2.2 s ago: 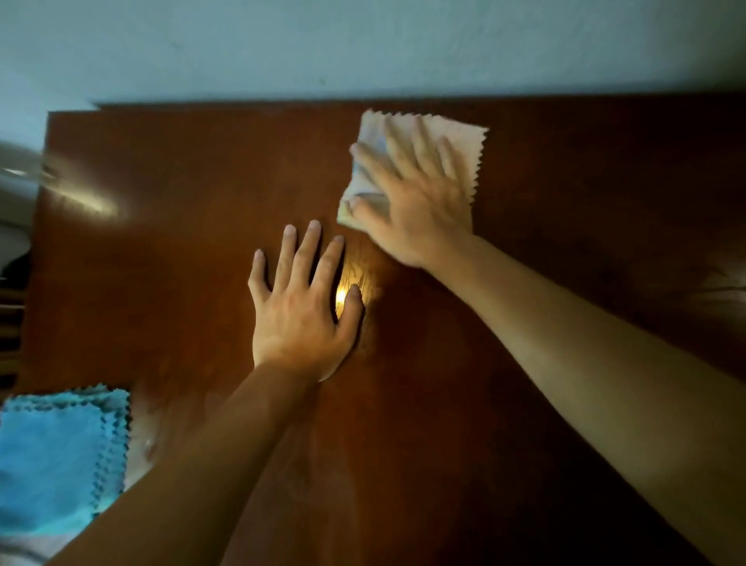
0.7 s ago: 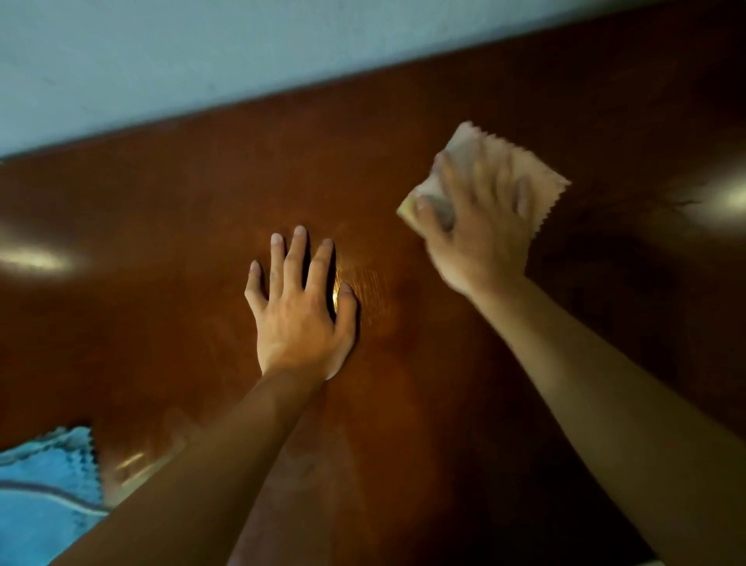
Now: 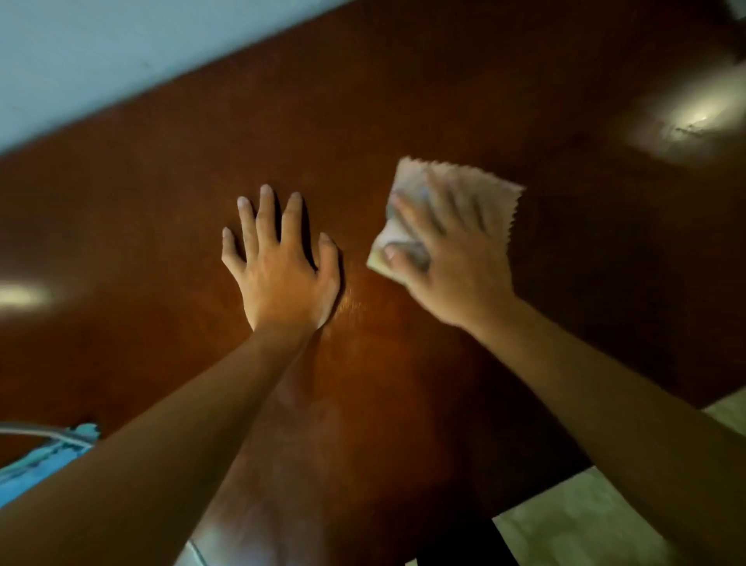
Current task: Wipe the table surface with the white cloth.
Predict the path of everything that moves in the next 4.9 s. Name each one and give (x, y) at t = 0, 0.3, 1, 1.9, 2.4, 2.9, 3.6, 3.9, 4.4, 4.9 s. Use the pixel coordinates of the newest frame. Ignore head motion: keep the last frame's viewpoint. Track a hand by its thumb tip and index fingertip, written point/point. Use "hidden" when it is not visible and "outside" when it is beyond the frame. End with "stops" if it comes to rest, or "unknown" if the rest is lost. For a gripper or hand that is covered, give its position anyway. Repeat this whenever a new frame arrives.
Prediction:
white cloth with zigzag edges: (445, 226) (412, 298) (535, 283) (571, 352) (647, 376) (653, 334) (561, 329) (541, 317) (519, 273) (521, 250)
left hand: (323, 234)/(292, 196) (328, 235)/(297, 193) (393, 284)/(383, 239) (395, 284)/(382, 235) (496, 310)/(498, 261) (492, 311)/(494, 264) (485, 304)/(485, 266) (494, 315)/(491, 269) (425, 219)/(414, 164) (427, 215)/(414, 163)
right hand: (392, 246)/(403, 195) (355, 321)/(365, 266) (476, 289)/(513, 240) (514, 354)/(551, 307) (595, 369)/(627, 327) (592, 324)/(621, 284) (506, 334)/(516, 283) (487, 315)/(508, 266) (462, 286)/(476, 238) (469, 259)/(479, 213)

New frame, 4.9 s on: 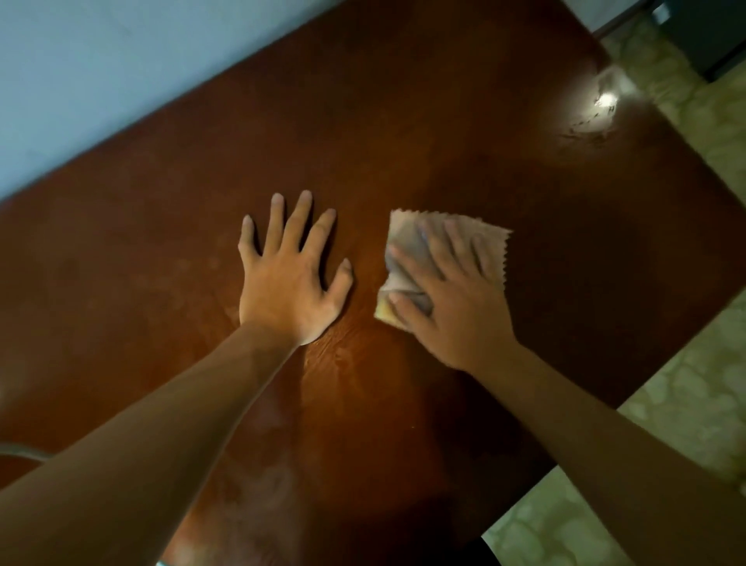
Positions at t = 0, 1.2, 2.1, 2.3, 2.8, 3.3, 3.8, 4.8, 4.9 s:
white cloth with zigzag edges: (444, 273) (401, 200) (353, 171) (406, 80) (344, 56) (374, 47) (391, 39) (443, 10) outside
left hand: (347, 257)/(327, 208) (350, 260)/(327, 210) (347, 258)/(310, 214) (346, 261)/(315, 216) (346, 263)/(313, 216) (323, 249)/(313, 216) (376, 151)/(343, 122) (390, 161)/(352, 135) (388, 162)/(350, 134)
right hand: (396, 291)/(400, 243) (348, 232)/(363, 178) (312, 195)/(307, 161) (372, 87)/(377, 47) (298, 73)/(296, 38) (333, 63)/(329, 30) (350, 51)/(344, 28) (407, 18)/outside outside

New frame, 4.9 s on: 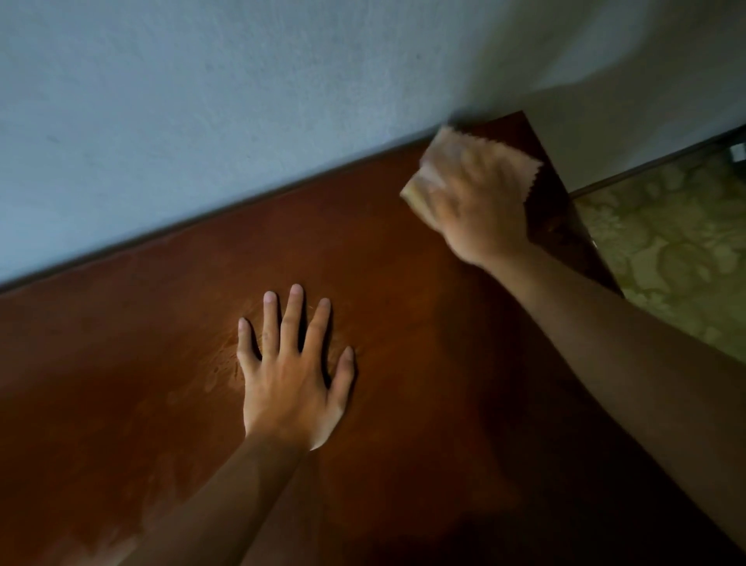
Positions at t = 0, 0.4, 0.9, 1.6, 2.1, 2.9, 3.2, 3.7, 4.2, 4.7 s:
white cloth with zigzag edges: (471, 183) (399, 254) (438, 268) (509, 277) (422, 325) (307, 276) (310, 382) (336, 404) (377, 429) (473, 392)
left hand: (345, 349)/(318, 303) (346, 346)/(319, 300) (346, 345)/(318, 301) (345, 346)/(319, 302) (320, 392)/(298, 335) (255, 448)/(230, 392) (256, 452)/(228, 394) (258, 449)/(227, 393) (252, 451)/(231, 393) (344, 450)/(334, 390)
right hand: (433, 184)/(437, 153) (358, 265)/(353, 226) (409, 276)/(400, 239) (468, 275)/(476, 236) (381, 334)/(384, 291) (257, 298)/(260, 250) (274, 409)/(260, 362) (302, 426)/(290, 377) (343, 445)/(338, 392) (437, 402)/(437, 347)

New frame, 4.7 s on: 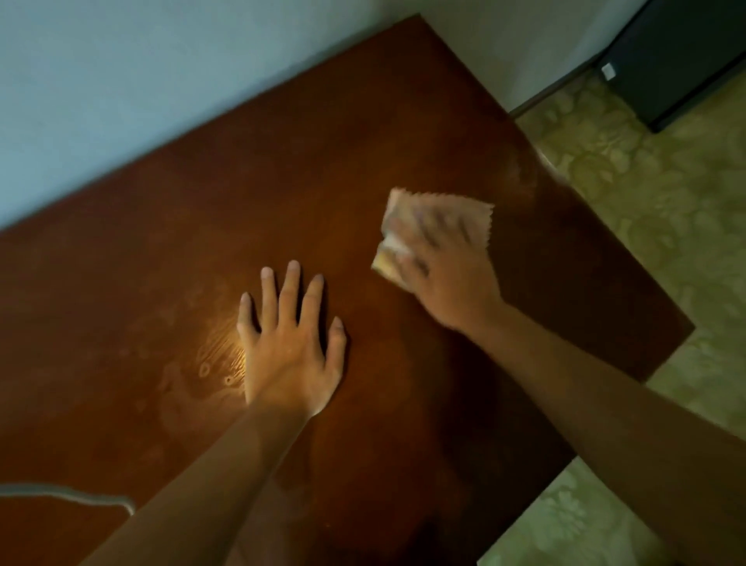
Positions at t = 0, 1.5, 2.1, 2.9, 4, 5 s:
white cloth with zigzag edges: (434, 244) (439, 284) (493, 249) (461, 337) (584, 258) (639, 293)
left hand: (336, 315)/(314, 276) (334, 316)/(310, 277) (335, 315)/(311, 275) (369, 338)/(353, 298) (408, 368)/(388, 320) (449, 410)/(439, 358)
right hand: (406, 257)/(395, 222) (403, 293)/(397, 254) (455, 249)/(468, 215) (437, 348)/(424, 308) (561, 255)/(563, 219) (626, 292)/(627, 265)

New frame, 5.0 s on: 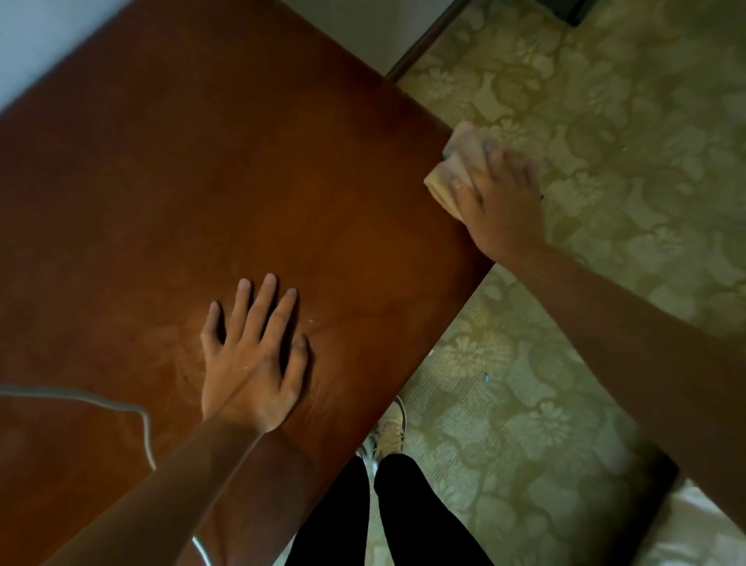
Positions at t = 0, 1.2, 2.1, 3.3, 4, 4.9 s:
white cloth with zigzag edges: (484, 177) (372, 270) (308, 334) (255, 390) (310, 350) (442, 180)
left hand: (300, 334)/(287, 288) (296, 337)/(286, 290) (165, 443)/(151, 394) (169, 443)/(150, 398) (170, 443)/(151, 398) (284, 349)/(266, 308)
right hand: (465, 179)/(472, 153) (332, 286)/(345, 235) (269, 346)/(282, 294) (239, 411)/(211, 373) (274, 370)/(274, 320) (413, 185)/(416, 151)

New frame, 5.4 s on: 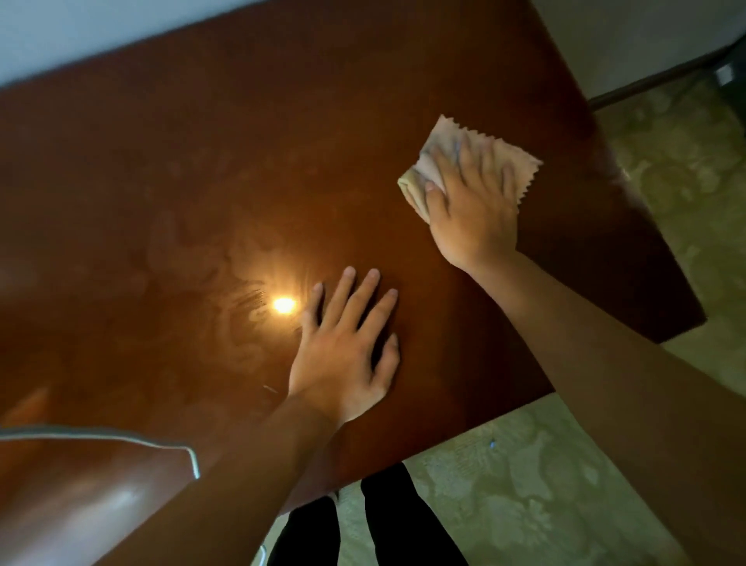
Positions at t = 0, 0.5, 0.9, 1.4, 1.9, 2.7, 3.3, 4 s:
white cloth with zigzag edges: (470, 177) (295, 400) (220, 225) (237, 293) (268, 439) (14, 554) (107, 227) (41, 504)
left hand: (392, 333)/(389, 290) (199, 373)/(195, 339) (172, 369)/(158, 328) (164, 371)/(158, 335) (179, 373)/(160, 337) outside outside outside
right hand: (432, 181)/(438, 147) (275, 429)/(248, 389) (190, 251)/(172, 218) (212, 320)/(191, 287) (249, 473)/(215, 432) outside (75, 249)/(80, 211) (28, 550)/outside

